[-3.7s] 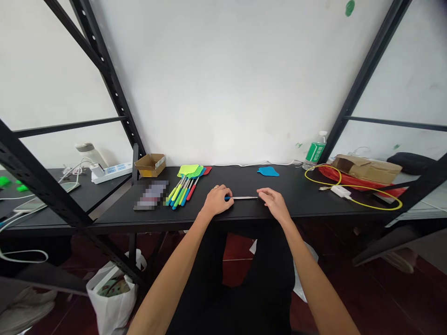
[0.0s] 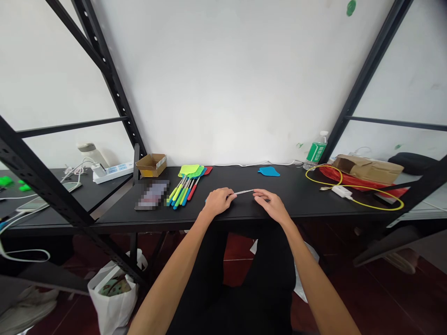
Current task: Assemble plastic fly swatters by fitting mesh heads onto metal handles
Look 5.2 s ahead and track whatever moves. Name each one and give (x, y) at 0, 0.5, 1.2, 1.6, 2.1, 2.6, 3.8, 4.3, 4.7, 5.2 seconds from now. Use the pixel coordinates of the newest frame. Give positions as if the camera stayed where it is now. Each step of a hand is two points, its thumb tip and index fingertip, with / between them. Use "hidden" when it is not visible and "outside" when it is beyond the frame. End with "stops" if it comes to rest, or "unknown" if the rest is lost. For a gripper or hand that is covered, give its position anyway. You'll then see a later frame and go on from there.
blue mesh swatter head: (269, 171) (269, 171) (269, 171) (269, 171) (265, 173) (242, 194) (240, 199) (250, 194) (264, 189) (266, 190)
right hand: (256, 197)/(253, 191) (256, 198)/(253, 191) (253, 195)/(261, 187) (260, 183)/(267, 178) (262, 179)/(266, 175) (241, 204)/(243, 201) (246, 203)/(243, 202) (251, 196)/(250, 194) (265, 188)/(266, 184) (271, 192)/(272, 185)

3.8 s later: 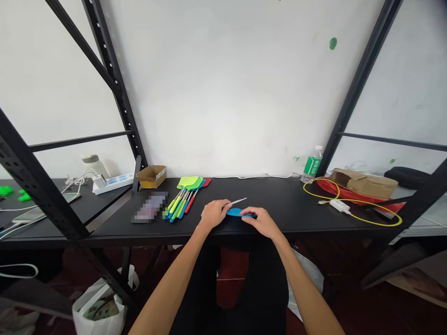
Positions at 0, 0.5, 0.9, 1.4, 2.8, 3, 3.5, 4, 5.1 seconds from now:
blue mesh swatter head: (237, 213) (247, 208) (261, 203) (264, 204) stops
right hand: (243, 217)/(240, 216) (249, 210)/(248, 208) (262, 202)/(263, 197) (268, 206)/(270, 199) (266, 208)/(267, 205) (267, 208)/(269, 204) (267, 208)/(269, 204) (267, 208)/(269, 204) (278, 198)/(274, 194)

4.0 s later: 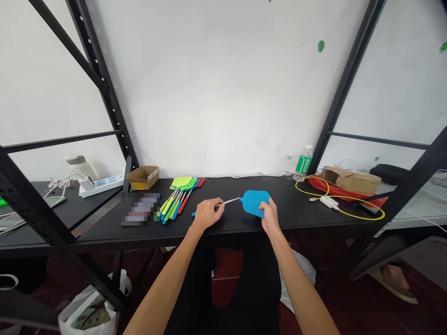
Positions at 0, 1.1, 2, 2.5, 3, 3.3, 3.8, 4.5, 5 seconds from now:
metal handle with blue grip: (217, 206) (218, 209) (218, 207) (218, 208) (225, 205) (234, 206) (231, 207) (228, 208) (210, 192)
blue mesh swatter head: (256, 203) (257, 205) (255, 203) (255, 204) (263, 202) (275, 202) (270, 203) (266, 203) (227, 168)
left hand: (223, 205)/(224, 206) (222, 209)/(223, 213) (223, 208)/(226, 209) (224, 208)/(228, 208) (227, 207)/(227, 204) (227, 206)/(226, 207) (228, 207)/(221, 214) (227, 207)/(223, 211) (207, 201)/(212, 192)
right hand: (261, 206)/(262, 202) (271, 197)/(267, 192) (264, 199)/(263, 192) (261, 200)/(259, 192) (269, 197)/(266, 194) (278, 195)/(277, 194) (273, 197)/(270, 195) (271, 198)/(269, 193) (273, 198)/(275, 191)

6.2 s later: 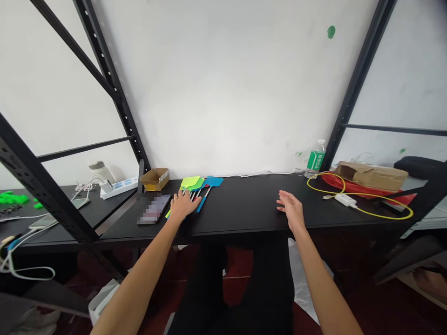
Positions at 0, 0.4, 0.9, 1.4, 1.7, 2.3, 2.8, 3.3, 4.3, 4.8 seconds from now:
metal handle with blue grip: (203, 200) (208, 199) (234, 203) (250, 210) (251, 206) (259, 203) stops
blue mesh swatter head: (214, 181) (218, 182) (244, 184) (261, 187) stops
bunch of colorful fly swatters: (189, 194) (195, 194) (221, 196) (234, 199) (233, 200) (226, 199) (223, 200) stops
left hand: (200, 197)/(190, 191) (211, 203)/(196, 193) (241, 209)/(222, 195) (244, 210)/(241, 200) (237, 209)/(235, 200) (232, 207)/(219, 195) (217, 208)/(206, 199) (210, 212)/(209, 203) (218, 214)/(210, 205) (221, 215)/(215, 205)
right hand: (280, 197)/(279, 192) (280, 196)/(278, 192) (278, 197)/(276, 193) (260, 204)/(256, 198) (239, 217)/(235, 207) (248, 212)/(243, 206) (248, 210)/(246, 206) (248, 210)/(245, 206) (240, 214)/(240, 207) (240, 214)/(240, 207)

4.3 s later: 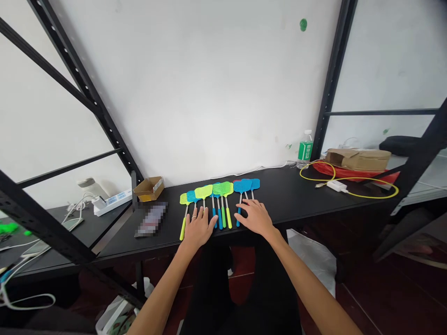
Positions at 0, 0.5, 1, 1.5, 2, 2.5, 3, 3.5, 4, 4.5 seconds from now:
metal handle with blue grip: (253, 198) (253, 199) (252, 199) (252, 200) (254, 199) (251, 199) (247, 199) (238, 212) stops
left hand: (215, 217)/(207, 208) (218, 218)/(212, 208) (228, 221)/(225, 209) (228, 219)/(223, 208) (221, 217)/(217, 207) (215, 220)/(208, 209) (211, 223)/(207, 211) (225, 278)/(232, 260) outside/(257, 325) outside/(248, 333)
right hand: (237, 214)/(236, 206) (237, 214)/(237, 206) (240, 212)/(237, 206) (239, 212)/(238, 205) (241, 207)/(240, 202) (244, 208)/(241, 205) (243, 208)/(242, 202) (234, 222)/(231, 213) (214, 318)/(206, 313) (218, 310)/(213, 318)

